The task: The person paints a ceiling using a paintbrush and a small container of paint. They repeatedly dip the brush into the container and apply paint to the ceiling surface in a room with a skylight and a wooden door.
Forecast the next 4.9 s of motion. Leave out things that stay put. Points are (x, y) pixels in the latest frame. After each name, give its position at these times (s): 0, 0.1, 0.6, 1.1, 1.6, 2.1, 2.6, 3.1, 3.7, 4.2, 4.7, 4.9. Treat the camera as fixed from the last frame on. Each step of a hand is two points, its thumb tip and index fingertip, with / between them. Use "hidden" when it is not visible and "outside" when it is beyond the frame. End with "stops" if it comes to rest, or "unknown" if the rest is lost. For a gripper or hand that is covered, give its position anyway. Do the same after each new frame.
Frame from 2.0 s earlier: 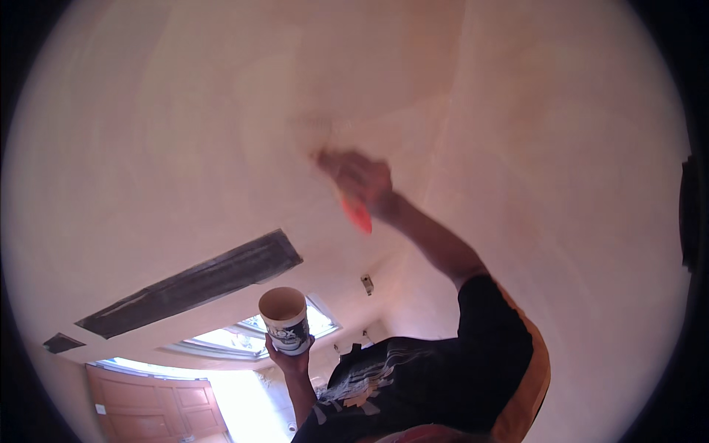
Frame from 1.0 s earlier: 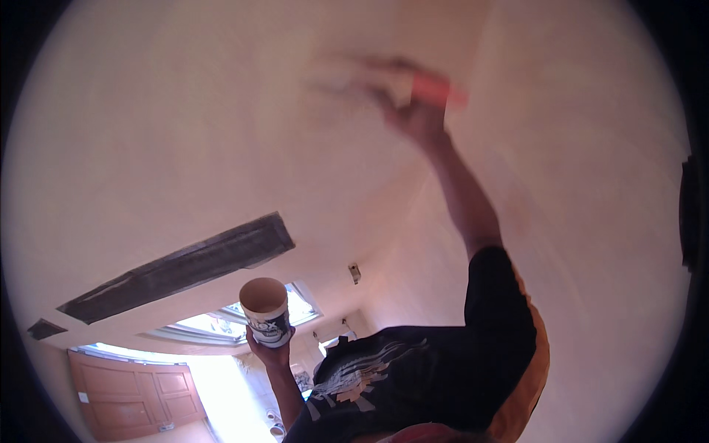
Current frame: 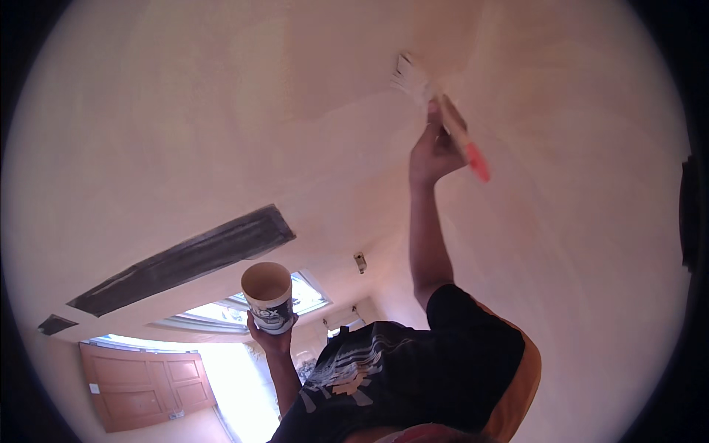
small white paint tub with dark label: (269, 297) (274, 298) (270, 298) (267, 296) (266, 297) (275, 291) (292, 301) (293, 307) (288, 310) (291, 302) (303, 296) (302, 294)
paintbrush with red-tipped handle: (439, 109) (364, 142) (429, 122) (317, 168) (389, 157) (351, 194) (304, 287) (308, 298) (302, 300) (313, 292) (323, 283) (325, 280)
left hand: (248, 313)/(262, 296) (255, 311)/(266, 295) (255, 312)/(265, 298) (251, 308)/(263, 293) (264, 312)/(261, 294) (256, 305)/(276, 291) (275, 311)/(285, 294) (292, 316)/(284, 300) (273, 314)/(274, 291) (281, 310)/(277, 291) (277, 303)/(283, 286) (276, 300)/(285, 285)
right hand: (432, 107)/(444, 100) (357, 135)/(363, 121) (410, 115)/(421, 111) (306, 167)/(313, 156) (391, 142)/(398, 135) (344, 184)/(349, 176) (302, 300)/(301, 291) (304, 305)/(310, 296) (300, 306)/(303, 296) (305, 296)/(309, 288) (318, 286)/(320, 278) (323, 284)/(323, 277)

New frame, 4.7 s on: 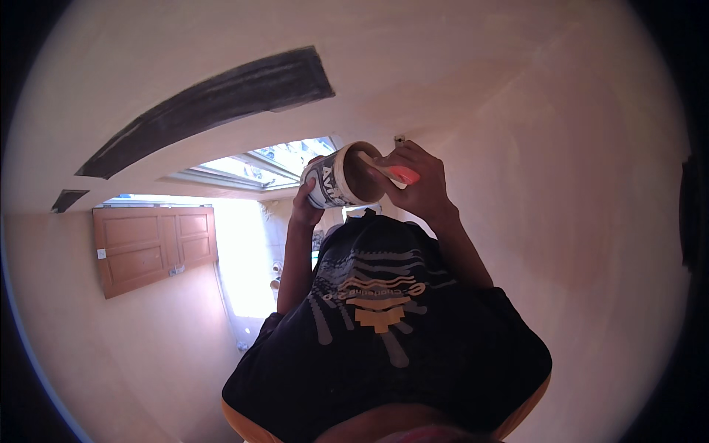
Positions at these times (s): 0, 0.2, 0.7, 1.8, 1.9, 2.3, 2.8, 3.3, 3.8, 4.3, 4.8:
small white paint tub with dark label: (345, 176) (343, 172) (344, 171) (344, 170) (346, 172) (348, 167) (366, 147) (379, 153) (375, 163) (389, 147) (400, 145)
paintbrush with red-tipped handle: (382, 169) (386, 167) (374, 181) (393, 169) (392, 173) (389, 172) (415, 157) (417, 168) (416, 170) (439, 154) (493, 118)
left hand: (311, 178)/(323, 158) (310, 174)/(325, 157) (306, 172)/(327, 153) (308, 173)/(326, 149) (311, 175)/(326, 149) (318, 167)/(330, 149) (337, 146)/(358, 136) (348, 146)/(368, 133) (349, 157)/(358, 142) (363, 141)/(382, 136) (373, 143)/(391, 139)
right hand: (375, 172)/(380, 161) (381, 171)/(385, 162) (375, 186)/(375, 176) (414, 169)/(420, 158) (419, 177)/(422, 164) (404, 179)/(411, 179) (433, 174)/(430, 183) (433, 179)/(435, 186) (422, 181)/(432, 183) (450, 170)/(446, 179) (495, 131)/(484, 135)

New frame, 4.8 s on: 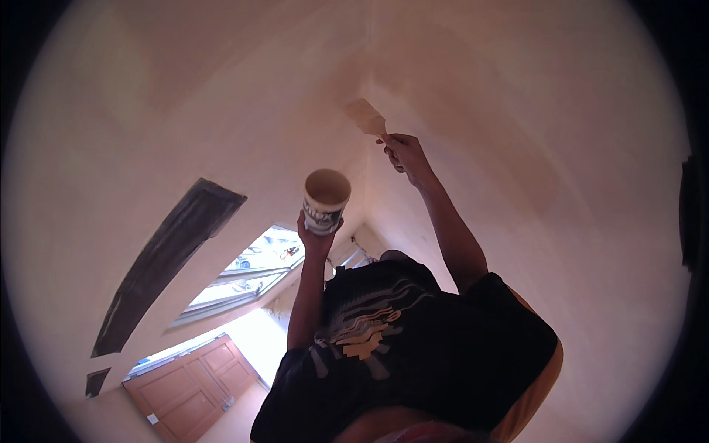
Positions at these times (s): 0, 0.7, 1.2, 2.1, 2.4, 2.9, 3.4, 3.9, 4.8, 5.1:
small white paint tub with dark label: (325, 200) (295, 262) (290, 256) (290, 252) (287, 251) (289, 253) (291, 253) (285, 253) (291, 260) (290, 265)
paintbrush with red-tipped handle: (377, 126) (379, 68) outside outside outside (375, 80) (380, 12) (378, 1) (394, 32) (357, 84)
left hand: (302, 214)/(316, 200) (278, 274)/(283, 261) (271, 272)/(277, 256) (268, 267)/(279, 250) (265, 267)/(276, 249) (263, 268)/(275, 251) (266, 264)/(279, 246) (262, 264)/(273, 248) (269, 272)/(283, 251) (268, 278)/(280, 259)
right hand: (385, 136)/(380, 146) (389, 77)/(385, 89) (396, 0)/(391, 15) unknown

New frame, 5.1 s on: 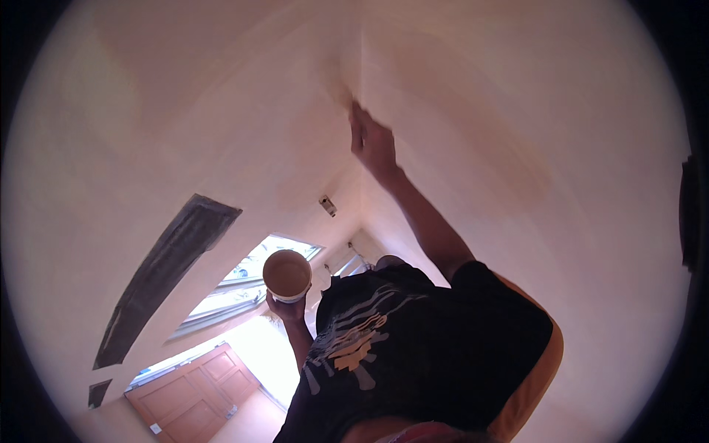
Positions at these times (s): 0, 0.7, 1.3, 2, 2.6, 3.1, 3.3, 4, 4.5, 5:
small white paint tub with dark label: (287, 276) (287, 281) (288, 283) (287, 279) (280, 282) (285, 280) (282, 286) (282, 282) (275, 291) (281, 281)
paintbrush with red-tipped handle: (346, 95) (344, 89) (345, 145) (325, 46) (348, 130) (327, 117) (347, 157) (289, 51) (337, 171) (314, 28)
left hand: (266, 289)/(277, 270) (288, 291)/(278, 278) (269, 297)/(276, 278) (272, 289)/(275, 273) (264, 292)/(268, 276) (274, 289)/(275, 272) (282, 296)/(271, 280) (268, 293)/(272, 274) (258, 303)/(265, 284) (260, 295)/(269, 275)
right hand: (355, 117)/(357, 104) (354, 105)/(356, 107) (353, 158)/(355, 159) (335, 71)/(340, 70) (354, 141)/(355, 150) (333, 138)/(337, 145) (352, 173)/(355, 181) (301, 79)/(302, 103) (342, 179)/(344, 194) (325, 43)/(328, 72)

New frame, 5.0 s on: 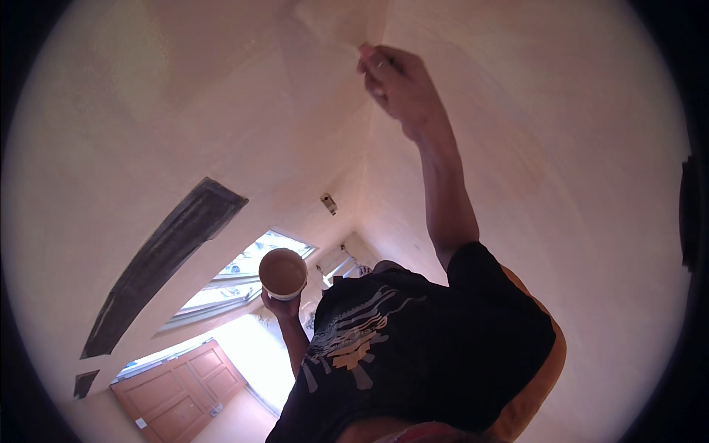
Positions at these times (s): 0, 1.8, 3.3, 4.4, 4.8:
small white paint tub with dark label: (282, 274) (278, 282) (279, 280) (279, 282) (283, 292)
paintbrush with red-tipped handle: (354, 32) (325, 169) (306, 58) (302, 40) (295, 154)
left hand: (261, 286)/(271, 267) (273, 293)/(269, 276) (280, 290)/(274, 273) (274, 291)/(270, 273) (271, 301)/(274, 286)
right hand: (363, 47)/(361, 73) (330, 182)/(334, 197) (317, 73)/(320, 96) (317, 24)/(308, 46) (302, 172)/(305, 189)

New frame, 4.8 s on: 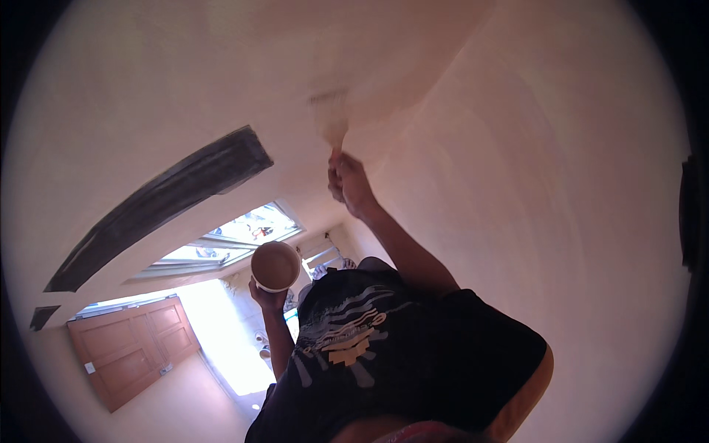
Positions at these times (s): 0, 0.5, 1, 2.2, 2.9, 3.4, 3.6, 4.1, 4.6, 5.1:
small white paint tub with dark label: (275, 267) (272, 258) (279, 262) (275, 241) (279, 227) (283, 238) (285, 242) (277, 258) (277, 262) (289, 261)
paintbrush with red-tipped handle: (333, 133) (355, 105) (342, 99) (376, 53) outside (347, 141) (355, 132) (332, 147) (322, 138) (309, 175)
left hand: (261, 274)/(265, 259) (272, 266)/(266, 247) (270, 270)/(270, 250) (251, 246)/(268, 229) (257, 236)/(274, 218) (282, 246)/(276, 228) (291, 251)/(280, 228) (276, 265)/(271, 243) (295, 271)/(274, 245) (295, 265)/(282, 243)
right hand: (336, 153)/(334, 170) (362, 112)/(366, 124) (343, 122)/(340, 141) (381, 74)/(371, 99) outside (351, 157)/(348, 173) (358, 150)/(354, 169) (339, 159)/(334, 169) (328, 153)/(324, 166) (318, 189)/(320, 189)

